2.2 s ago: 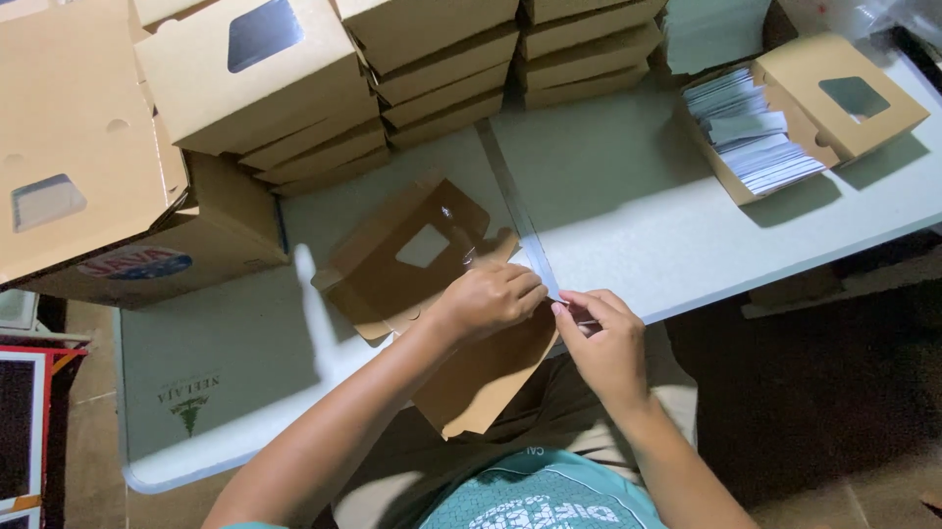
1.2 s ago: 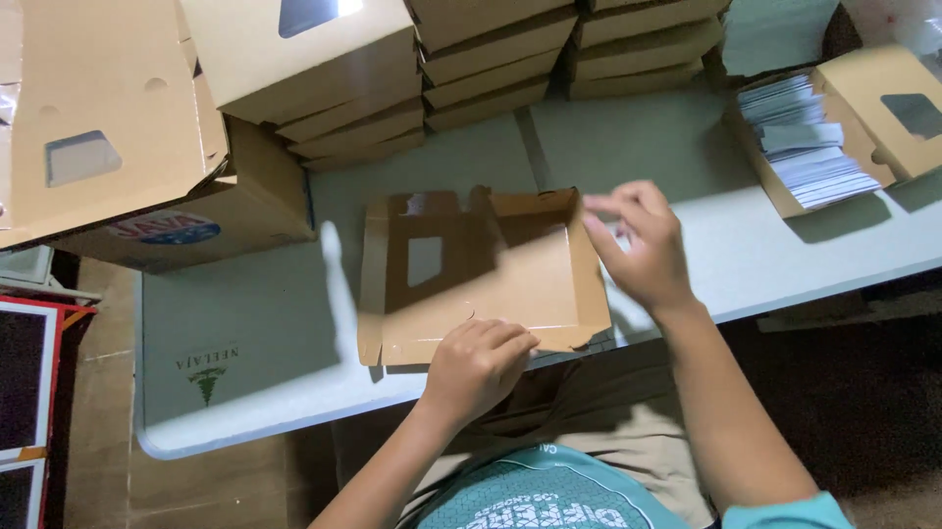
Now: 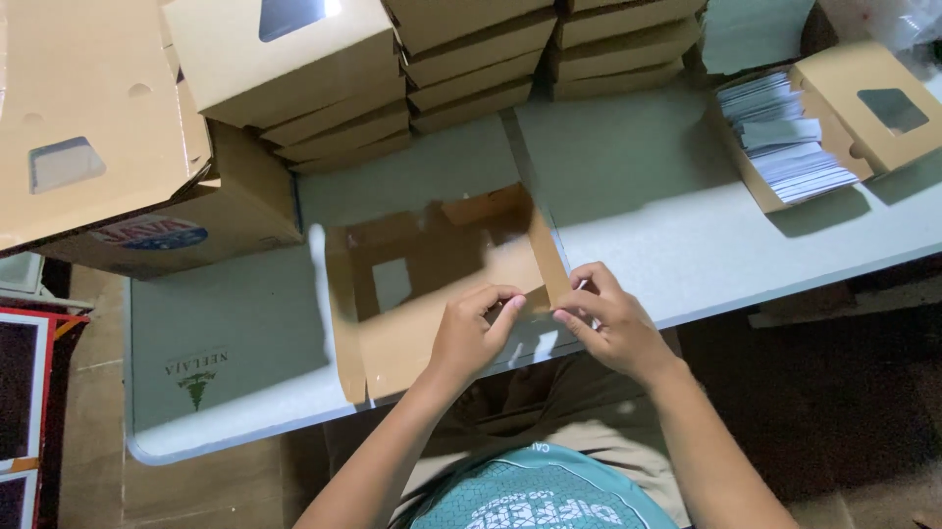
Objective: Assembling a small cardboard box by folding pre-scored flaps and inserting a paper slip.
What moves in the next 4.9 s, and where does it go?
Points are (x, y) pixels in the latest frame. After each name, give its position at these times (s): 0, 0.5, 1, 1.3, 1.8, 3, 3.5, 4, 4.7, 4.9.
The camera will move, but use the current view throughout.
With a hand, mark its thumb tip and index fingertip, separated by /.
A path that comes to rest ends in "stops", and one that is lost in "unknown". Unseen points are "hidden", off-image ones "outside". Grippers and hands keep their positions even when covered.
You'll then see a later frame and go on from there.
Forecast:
brown cardboard box with window lid: (445, 291) (443, 295) (433, 294) (437, 293) (431, 293) (431, 287) (433, 289) (435, 284) (467, 246) (470, 247)
left hand: (522, 300)/(523, 300) (522, 302)/(526, 308) (518, 298)/(523, 300) (521, 296)/(524, 296) (521, 298)/(524, 298) (524, 314)/(519, 284) (526, 312)/(534, 307) (523, 317)/(521, 306) (444, 328)/(443, 335) (456, 358)/(445, 384)
right hand: (558, 313)/(557, 316) (549, 309)/(563, 318) (538, 313)/(544, 307) (544, 313)/(553, 292) (542, 304)/(541, 299) (544, 316)/(533, 300) (547, 314)/(534, 292) (545, 312)/(541, 303) (566, 309)/(568, 298) (551, 324)/(554, 295)

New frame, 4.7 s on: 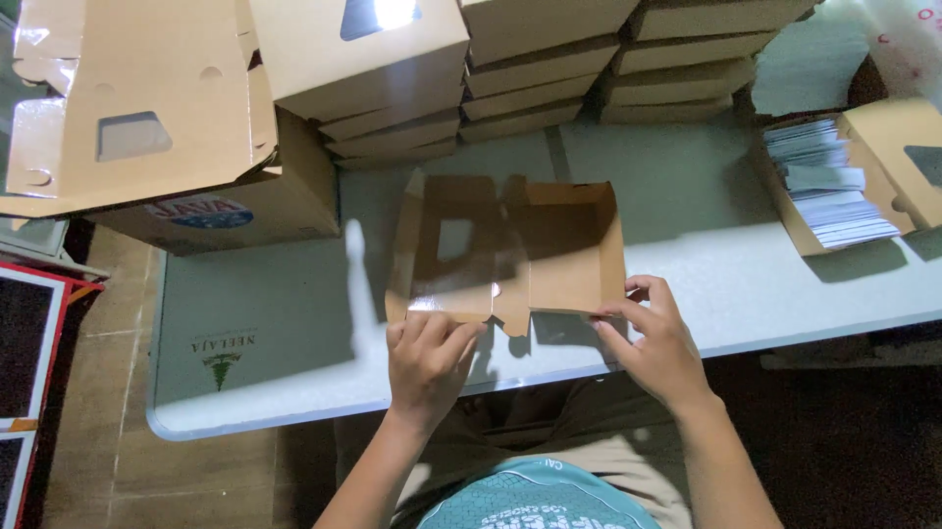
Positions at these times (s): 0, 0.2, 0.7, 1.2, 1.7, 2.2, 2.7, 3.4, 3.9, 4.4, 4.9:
brown cardboard box with window lid: (505, 253) (509, 254) (511, 245) (502, 240) (500, 245) (546, 242) (559, 247) (570, 241) (573, 244) (577, 244) (598, 259)
left hand: (474, 332)/(474, 338) (483, 363)/(469, 388) (475, 315)/(465, 331) (483, 298)/(513, 314) (508, 309)/(496, 317) (534, 318)/(513, 269) (514, 326)/(495, 259) (506, 322)/(494, 259) (510, 318)/(506, 264) (513, 318)/(521, 277) (510, 326)/(512, 270)
right hand: (597, 326)/(599, 316) (582, 340)/(589, 311) (551, 303)/(544, 305) (561, 293)/(552, 297) (555, 300)/(550, 309) (553, 313)/(550, 325) (559, 314)/(557, 329) (550, 308)/(542, 302) (556, 323)/(551, 319) (555, 316)/(550, 315) (548, 317)/(544, 320)

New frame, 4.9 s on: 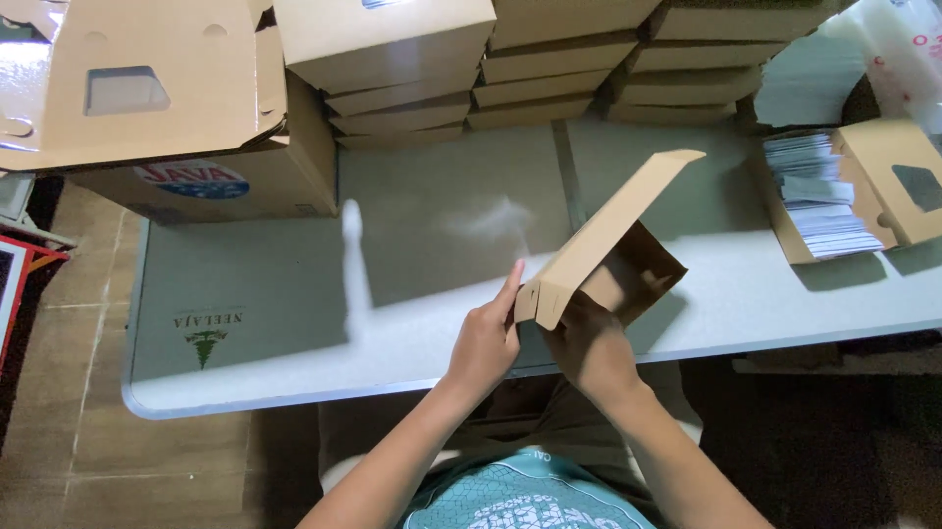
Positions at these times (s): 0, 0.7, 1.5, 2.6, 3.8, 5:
brown cardboard box with window lid: (601, 257) (606, 244) (607, 252) (559, 271) (503, 279) (512, 261)
left hand: (509, 319)/(515, 263) (524, 311)/(528, 274) (532, 314)/(533, 290) (477, 252)/(464, 250) (578, 301)/(567, 292) (510, 312)/(503, 306)
right hand: (548, 312)/(544, 315) (573, 321)/(570, 321) (564, 314)/(578, 337) (635, 278)/(622, 286) (602, 297)/(615, 289) (604, 303)/(617, 286)

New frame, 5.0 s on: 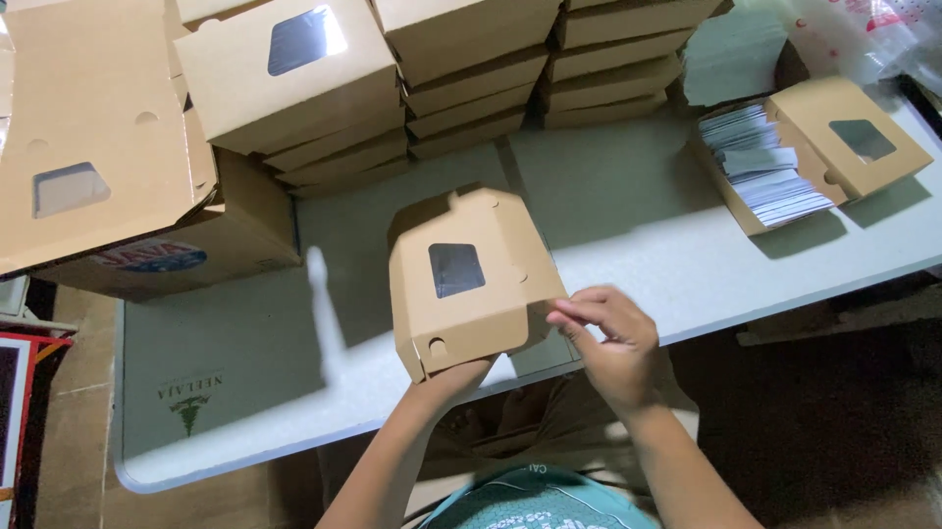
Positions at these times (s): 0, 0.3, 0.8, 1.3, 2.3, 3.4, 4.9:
brown cardboard box with window lid: (471, 284) (471, 287) (462, 290) (462, 291) (498, 272) (472, 293) (453, 290)
left hand: (487, 331)/(480, 326) (485, 334)/(477, 330) (479, 340)/(470, 337) (530, 346)/(513, 343) (481, 364)/(489, 353) (501, 322)/(497, 317) (538, 306)/(535, 309)
right hand: (548, 316)/(556, 298) (551, 314)/(558, 303) (542, 314)/(555, 296) (524, 350)/(541, 299) (598, 260)/(591, 240) (561, 266)/(564, 241) (546, 288)/(556, 284)

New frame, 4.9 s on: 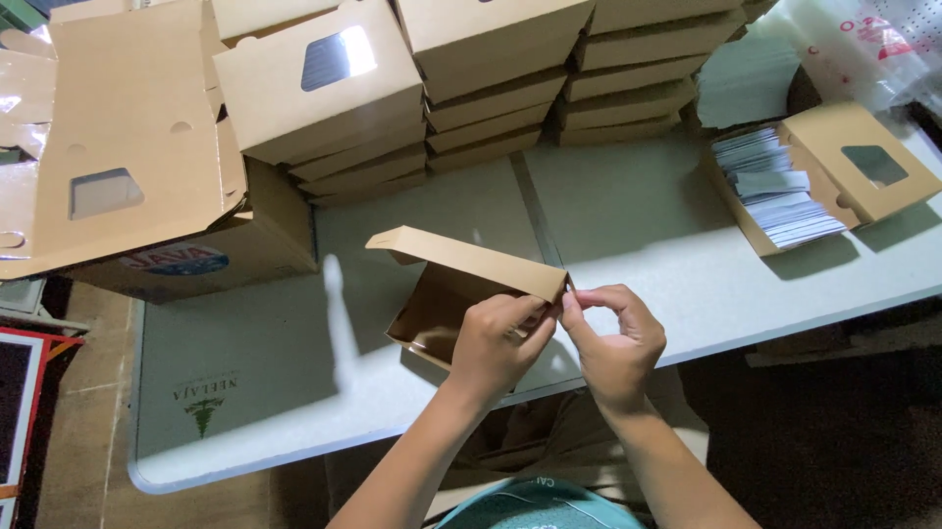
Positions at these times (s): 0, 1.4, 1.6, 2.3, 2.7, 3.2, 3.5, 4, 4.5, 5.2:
brown cardboard box with window lid: (471, 294) (469, 288) (466, 299) (463, 309) (457, 317) (518, 310) (519, 293) (532, 282) (526, 252) (533, 257)
left hand: (555, 313)/(552, 316) (552, 318)/(551, 311) (549, 317)/(554, 313) (528, 322)/(535, 324) (532, 329)/(530, 324) (469, 361)/(482, 347) (426, 307)/(402, 274) (440, 297)/(435, 281) (449, 300)/(449, 293) (465, 300)/(465, 296)
right hand: (563, 295)/(573, 291) (558, 312)/(580, 300) (558, 311)/(580, 302) (553, 314)/(554, 306) (540, 317)/(553, 303) (613, 269)/(607, 265) (613, 240)/(605, 236) (455, 316)/(462, 311) (481, 298)/(484, 300) (480, 301)/(486, 306)

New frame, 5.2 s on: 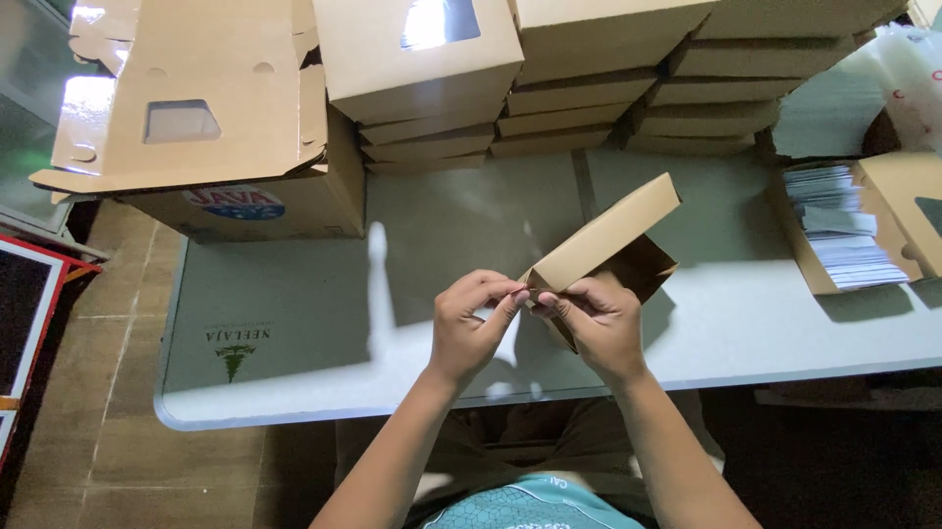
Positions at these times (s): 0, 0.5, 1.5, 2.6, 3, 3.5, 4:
brown cardboard box with window lid: (603, 257) (619, 278) (623, 299) (621, 280) (619, 262) (607, 278) (595, 277)
left hand: (526, 289)/(527, 285) (533, 290)/(536, 282) (560, 323)/(544, 262) (550, 312)/(560, 270) (536, 307)/(559, 265) (527, 286)/(537, 234) (504, 293)/(538, 255)
right hand: (538, 293)/(543, 299) (539, 295)/(542, 289) (542, 311)/(544, 288) (536, 308)/(552, 313) (560, 300)/(559, 317) (691, 249)/(711, 226) (648, 298)/(646, 253)

